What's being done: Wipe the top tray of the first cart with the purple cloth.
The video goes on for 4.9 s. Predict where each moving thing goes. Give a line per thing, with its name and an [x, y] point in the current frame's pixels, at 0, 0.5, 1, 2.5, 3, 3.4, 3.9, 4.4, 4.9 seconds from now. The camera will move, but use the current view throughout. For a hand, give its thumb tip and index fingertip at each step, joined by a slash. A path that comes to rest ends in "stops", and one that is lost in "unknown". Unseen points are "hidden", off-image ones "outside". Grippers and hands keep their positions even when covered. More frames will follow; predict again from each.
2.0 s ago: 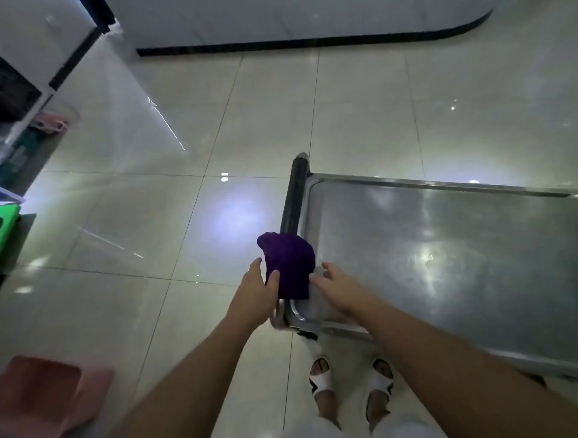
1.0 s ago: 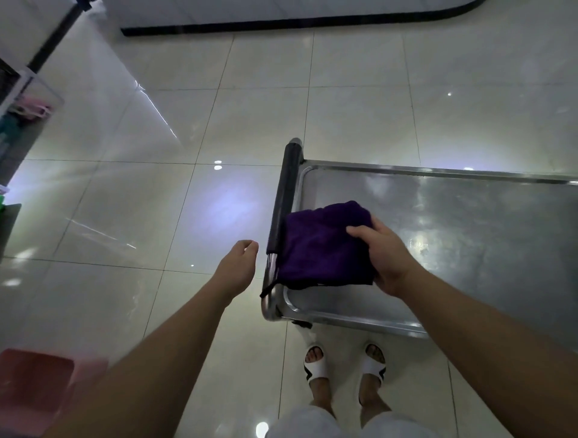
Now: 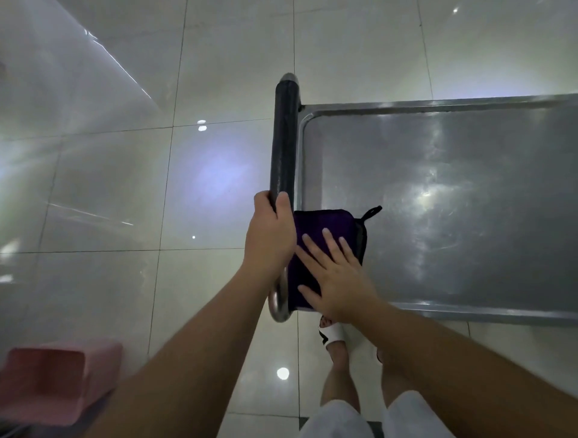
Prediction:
purple cleaning cloth: [327, 255] [319, 172] [339, 134] [332, 128] [512, 124] [338, 173] [511, 144] [337, 205] [530, 192]
left hand: [280, 193]/[280, 198] [280, 196]/[280, 199] [282, 196]/[282, 197] [294, 193]/[283, 196] stops
right hand: [301, 284]/[299, 245] [285, 202]/[286, 168] [305, 146]/[317, 115] [304, 134]/[310, 108] [477, 113]/[508, 98] [312, 191]/[313, 160] [474, 140]/[496, 122] [312, 228]/[312, 197] [490, 189]/[517, 168]

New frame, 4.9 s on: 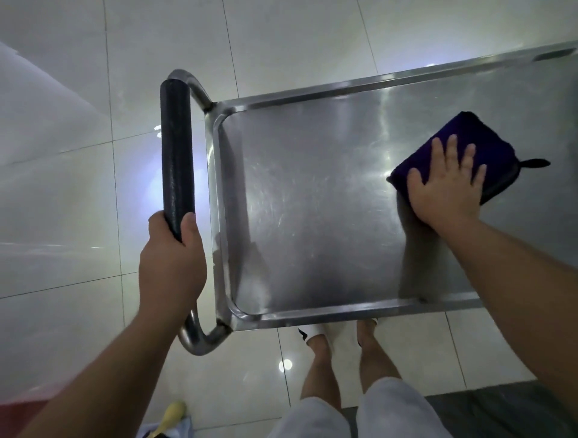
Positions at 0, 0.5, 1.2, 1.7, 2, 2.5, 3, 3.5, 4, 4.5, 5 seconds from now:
purple cleaning cloth: [454, 168] [257, 255] [405, 255] [293, 285] [441, 272] [414, 97] [376, 269] [342, 94] [282, 282] [258, 109] [239, 247]
right hand: [414, 171]/[441, 143] [230, 276]/[228, 242] [368, 271]/[383, 236] [274, 320]/[267, 285] [407, 305]/[412, 265] [376, 112]/[390, 81] [365, 324]/[346, 277] [310, 115]/[315, 79] [272, 335]/[249, 299] [229, 124]/[239, 87] [209, 280]/[192, 252]

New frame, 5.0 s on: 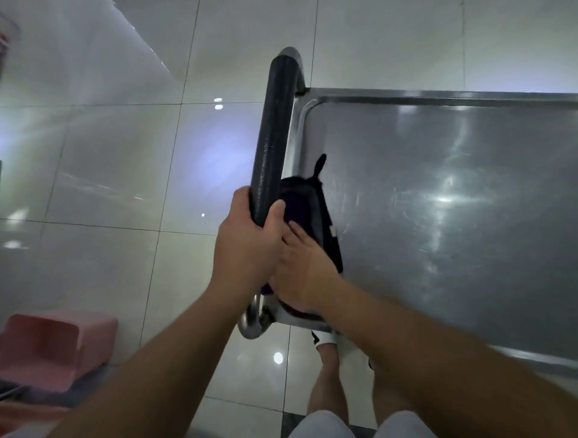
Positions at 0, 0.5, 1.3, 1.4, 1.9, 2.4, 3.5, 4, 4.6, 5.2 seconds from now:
purple cleaning cloth: [303, 242] [498, 306] outside outside outside outside outside [570, 179] outside outside
left hand: [278, 201]/[267, 201] [279, 202]/[271, 209] [375, 251]/[371, 207] [420, 270]/[410, 230] [510, 255]/[489, 213] [501, 251]/[481, 211] [507, 249]/[485, 210] [505, 247]/[483, 209] [506, 250]/[483, 210] [500, 249]/[480, 211]
right hand: [267, 267]/[255, 234] [468, 339]/[463, 296] [571, 342]/[568, 302] outside [571, 300]/outside [563, 329]/[559, 286] outside [529, 175]/[532, 141] outside [558, 143]/[552, 112]

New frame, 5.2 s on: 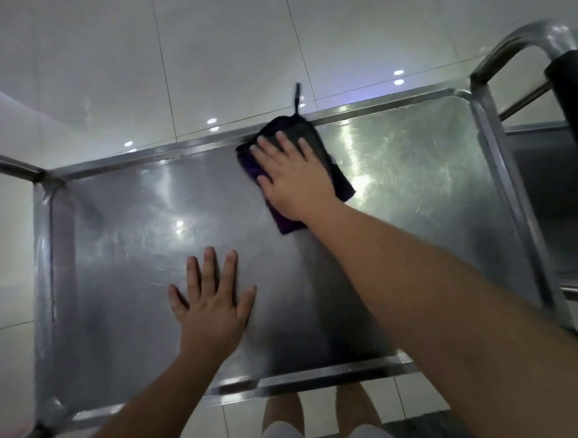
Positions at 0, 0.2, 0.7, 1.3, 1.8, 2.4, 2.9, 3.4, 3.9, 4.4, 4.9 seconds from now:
purple cleaning cloth: [294, 172] [418, 129] [275, 166] [464, 122] [511, 333] [429, 116] [436, 330] [348, 134] [364, 347] [293, 150] [334, 358]
right hand: [261, 177]/[256, 147] [396, 108]/[415, 79] [237, 176]/[228, 146] [436, 108]/[445, 80] [477, 350]/[477, 307] [393, 103]/[406, 73] [405, 368]/[390, 325] [312, 109]/[317, 84] [333, 398]/[315, 360] [254, 141]/[258, 112] [294, 419]/[283, 362]

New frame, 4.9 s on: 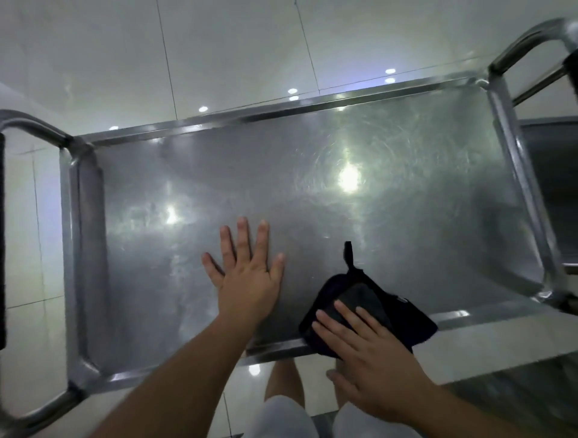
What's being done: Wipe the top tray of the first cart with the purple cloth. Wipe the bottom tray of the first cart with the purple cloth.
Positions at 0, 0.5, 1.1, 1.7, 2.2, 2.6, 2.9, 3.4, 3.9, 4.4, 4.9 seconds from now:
purple cleaning cloth: [366, 316] [366, 322] outside outside outside [258, 415] [237, 374] [212, 321] [181, 341] [182, 243] [186, 318]
left hand: [278, 252]/[259, 222] [270, 266]/[260, 232] outside/[218, 418] outside outside [189, 411]/[184, 391] [181, 370]/[174, 355] [152, 354]/[143, 348] stops
right hand: [329, 370]/[317, 320] [354, 348]/[325, 311] outside outside outside [263, 397]/[250, 388] [242, 362]/[232, 354] [211, 317]/[204, 312] [174, 346]/[170, 347] [169, 248]/[162, 230] [175, 325]/[160, 309]

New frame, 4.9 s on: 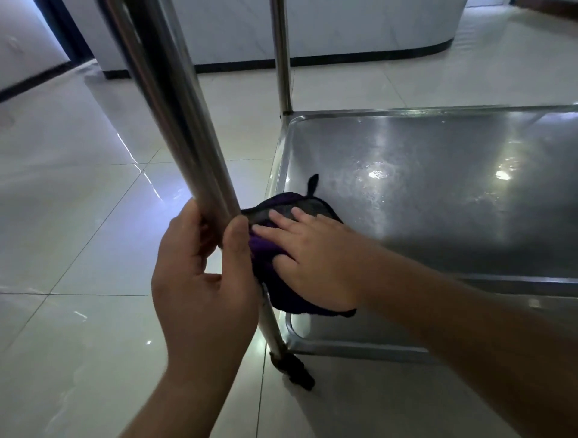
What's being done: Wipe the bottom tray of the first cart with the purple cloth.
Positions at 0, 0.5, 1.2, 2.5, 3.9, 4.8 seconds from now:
purple cleaning cloth: [298, 253] [461, 236] [432, 189] [490, 242] [317, 205] outside
left hand: [230, 220]/[230, 207] [229, 220]/[233, 204] [233, 219]/[235, 204] [236, 218]/[247, 223] [234, 219]/[244, 220] [382, 271]/[369, 249]
right hand: [276, 249]/[254, 218] [418, 225]/[423, 193] [411, 176]/[411, 155] [436, 227]/[446, 197] [293, 203]/[277, 177] outside/[570, 166]

